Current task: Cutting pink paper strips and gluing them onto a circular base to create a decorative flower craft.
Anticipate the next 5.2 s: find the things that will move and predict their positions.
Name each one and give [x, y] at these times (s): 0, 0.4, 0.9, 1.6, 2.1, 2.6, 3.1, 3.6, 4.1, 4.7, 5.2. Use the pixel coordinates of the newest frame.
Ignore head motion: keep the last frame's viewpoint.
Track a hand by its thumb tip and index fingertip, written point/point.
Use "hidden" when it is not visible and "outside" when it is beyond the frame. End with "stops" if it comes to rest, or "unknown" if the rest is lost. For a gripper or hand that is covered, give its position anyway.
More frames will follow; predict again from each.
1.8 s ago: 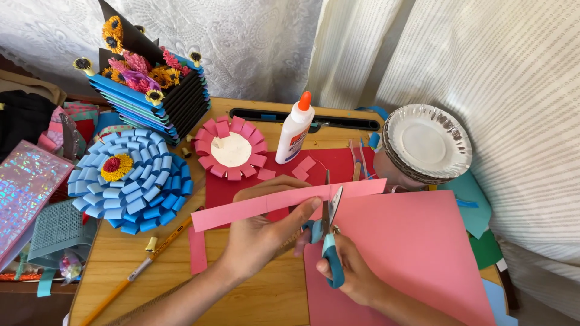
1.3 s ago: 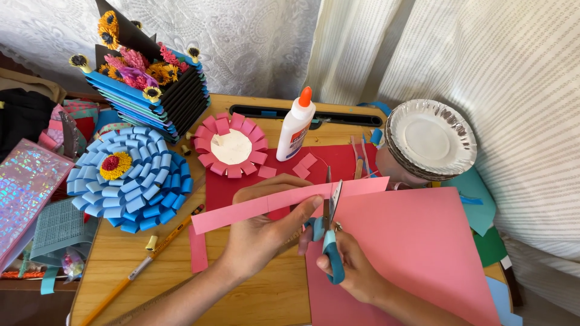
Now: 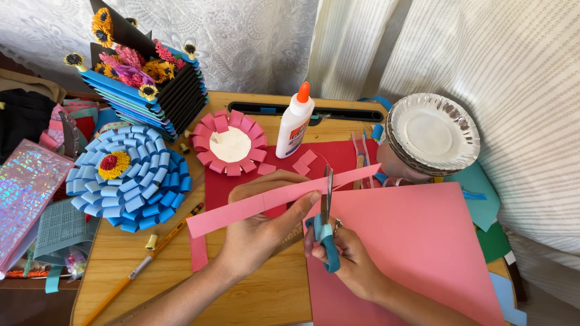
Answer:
teal-handled scissors: [324, 223] [333, 222] [380, 206] [395, 199] [338, 235] [320, 231] [323, 231] [325, 230] [324, 229] stops
pink paper strip: [283, 197] [260, 200] [302, 206] [318, 186] [300, 157] [301, 152] [317, 193] [318, 196] [318, 193] [317, 188] [315, 187]
left hand: [315, 195]/[316, 194] [316, 196]/[320, 190] [336, 214]/[353, 204] [303, 181]/[305, 179] [275, 168]/[285, 175] [283, 173]/[283, 176] [310, 195]/[306, 200] [312, 196]/[306, 207] [310, 194]/[304, 207] [307, 191]/[306, 195] [306, 191]/[305, 194]
right hand: [312, 246]/[310, 253] [318, 245]/[319, 248] [347, 213]/[347, 215] [359, 204]/[361, 207] [321, 271]/[300, 231] [310, 257]/[296, 245] [315, 259]/[297, 243] [318, 258]/[298, 244] [314, 257]/[300, 248] [311, 252]/[331, 265] [311, 249]/[309, 258]

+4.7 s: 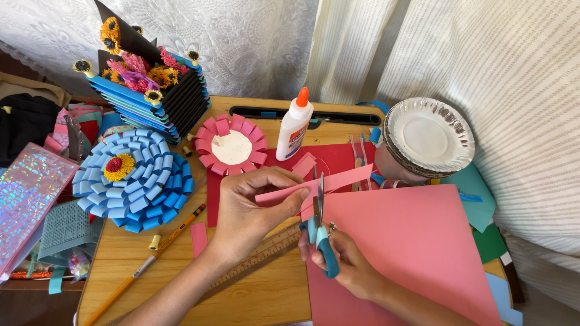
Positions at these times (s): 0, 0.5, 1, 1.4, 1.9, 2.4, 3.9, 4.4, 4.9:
teal-handled scissors: [320, 227] [319, 226] [342, 208] [387, 185] [382, 177] [377, 184] [375, 215] stops
white glue bottle with orange cap: [294, 127] [294, 127] [294, 127] [294, 127] [294, 127] [294, 127] [294, 127] [315, 103] [422, 210]
pink paper flower on round foil base: [230, 147] [230, 147] [230, 147] [230, 147] [230, 147] [230, 147] [229, 229] [240, 240] [240, 240]
pink paper strip: [314, 186] [311, 185] [286, 184] [309, 194] [311, 199] [309, 202] [295, 195] stops
left hand: [306, 192]/[305, 195] [305, 191]/[304, 194] [304, 184]/[307, 178] [307, 201]/[307, 212] [301, 212]/[308, 181] [302, 212]/[309, 184] [272, 294]/[259, 272] [269, 202]/[270, 199] [297, 172]/[295, 169]
right hand: [310, 251]/[329, 264] [310, 248]/[308, 257] [327, 232]/[319, 231] [365, 196]/[354, 189] [361, 188]/[345, 183] [357, 188]/[342, 183] [350, 206]/[352, 171] [300, 123]/[309, 109] [421, 231]/[406, 209]

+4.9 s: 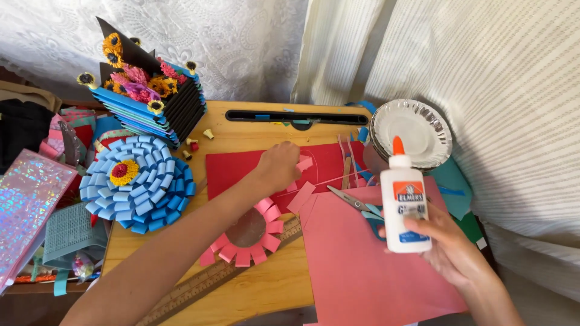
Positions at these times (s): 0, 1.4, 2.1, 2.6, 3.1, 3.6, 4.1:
white glue bottle with orange cap: [404, 203] [383, 266] [406, 224] [442, 244] [437, 246] [433, 249] [423, 212]
short pink paper piece: [304, 164] [279, 201] [271, 185] [325, 222] [326, 222] [329, 222] [305, 227]
left hand: [293, 171]/[291, 168] [277, 210]/[268, 196] [272, 189]/[270, 190] [328, 224]/[319, 233] [329, 224]/[317, 233] [333, 226]/[317, 236] [307, 229]/[299, 237]
right hand: [404, 221]/[392, 202] [405, 266]/[392, 247] [415, 235]/[412, 216] [440, 259]/[459, 220] [429, 258]/[459, 230] [424, 260]/[455, 232] [398, 206]/[396, 206]

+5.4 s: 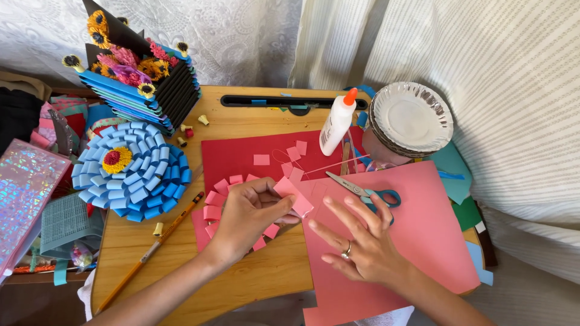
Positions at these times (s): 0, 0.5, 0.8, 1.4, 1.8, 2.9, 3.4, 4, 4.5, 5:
pink paper flower on round foil base: [227, 205] [227, 205] [227, 205] [227, 205] [227, 205] [227, 205] [241, 214] [262, 228] [294, 244] [298, 245]
short pink paper piece: [294, 197] [300, 200] [298, 200] [303, 201] [300, 202] [313, 216] [332, 205] [322, 221] [320, 210] [316, 204]
left hand: [295, 199]/[290, 209] [303, 203]/[303, 209] [301, 203]/[297, 212] [307, 206]/[304, 214] [306, 207]/[305, 212] [310, 217]/[304, 215] [232, 212]/[223, 174] [257, 216]/[260, 197] [290, 228]/[301, 201] [294, 229]/[308, 200]
right hand: [325, 257]/[311, 223] [321, 250]/[311, 215] [330, 252]/[321, 213] [320, 255]/[311, 217] [325, 254]/[321, 216] [319, 224]/[338, 202] [346, 208]/[358, 182] [332, 217]/[339, 183] [331, 208]/[334, 158] [324, 203]/[323, 155]

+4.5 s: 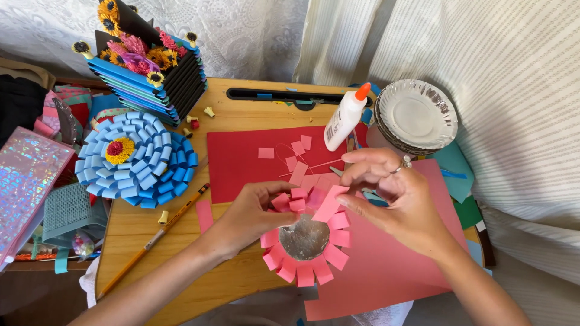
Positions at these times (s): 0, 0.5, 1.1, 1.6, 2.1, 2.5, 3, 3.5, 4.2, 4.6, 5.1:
pink paper flower on round foil base: [304, 236] [309, 238] [311, 235] [310, 230] [314, 228] [315, 225] [310, 221] [312, 224] [307, 226] stops
short pink paper piece: [330, 204] [326, 198] [330, 195] [329, 188] [334, 182] [332, 183] [318, 174] [323, 174] [321, 180] [319, 180] [324, 182]
left hand: [298, 222]/[309, 196] [302, 223]/[316, 195] [310, 220]/[313, 201] [314, 206]/[313, 200] [310, 211]/[323, 195] [316, 205]/[321, 208] [312, 197]/[314, 195] [314, 197]/[318, 192] [310, 201]/[316, 197] [308, 201]/[314, 194] [311, 203]/[316, 201]
right hand: [341, 202]/[345, 153] [334, 197]/[335, 149] [340, 191]/[344, 149] [335, 198]/[353, 136] [323, 200]/[334, 144] [322, 203]/[335, 146] [357, 202]/[324, 195] [351, 208]/[313, 198] [335, 241]/[314, 202] [328, 238]/[316, 200] [327, 239]/[314, 205]

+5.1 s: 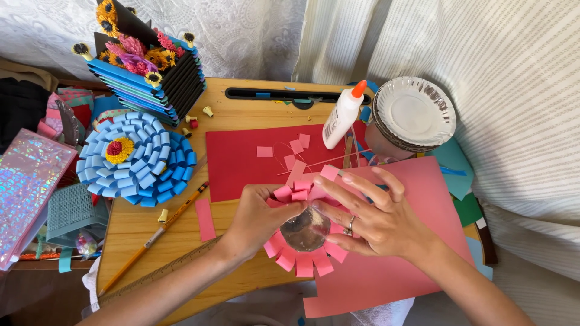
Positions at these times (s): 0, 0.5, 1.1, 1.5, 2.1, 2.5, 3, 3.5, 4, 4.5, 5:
pink paper flower on round foil base: [304, 227] [313, 231] [312, 231] [313, 231] [314, 231] stops
short pink paper piece: [324, 181] [328, 195] [323, 202] [326, 209] [323, 198] stops
left hand: [310, 202]/[315, 200] [314, 213]/[312, 219] [318, 207]/[316, 213] [320, 208]/[317, 215] [316, 207]/[316, 213] [311, 214]/[309, 220] [326, 207]/[320, 212] [325, 209]/[321, 210] [322, 204]/[320, 207] [319, 212]/[317, 211] [323, 208]/[317, 214]
right hand: [326, 238]/[314, 204] [334, 194]/[350, 157] [330, 212]/[321, 210] [325, 221]/[320, 208] [327, 198]/[319, 197] [327, 198]/[320, 196] [328, 198]/[321, 196] [326, 196]/[320, 196] [326, 198]/[319, 198] [330, 196]/[323, 200] [329, 195]/[322, 198]

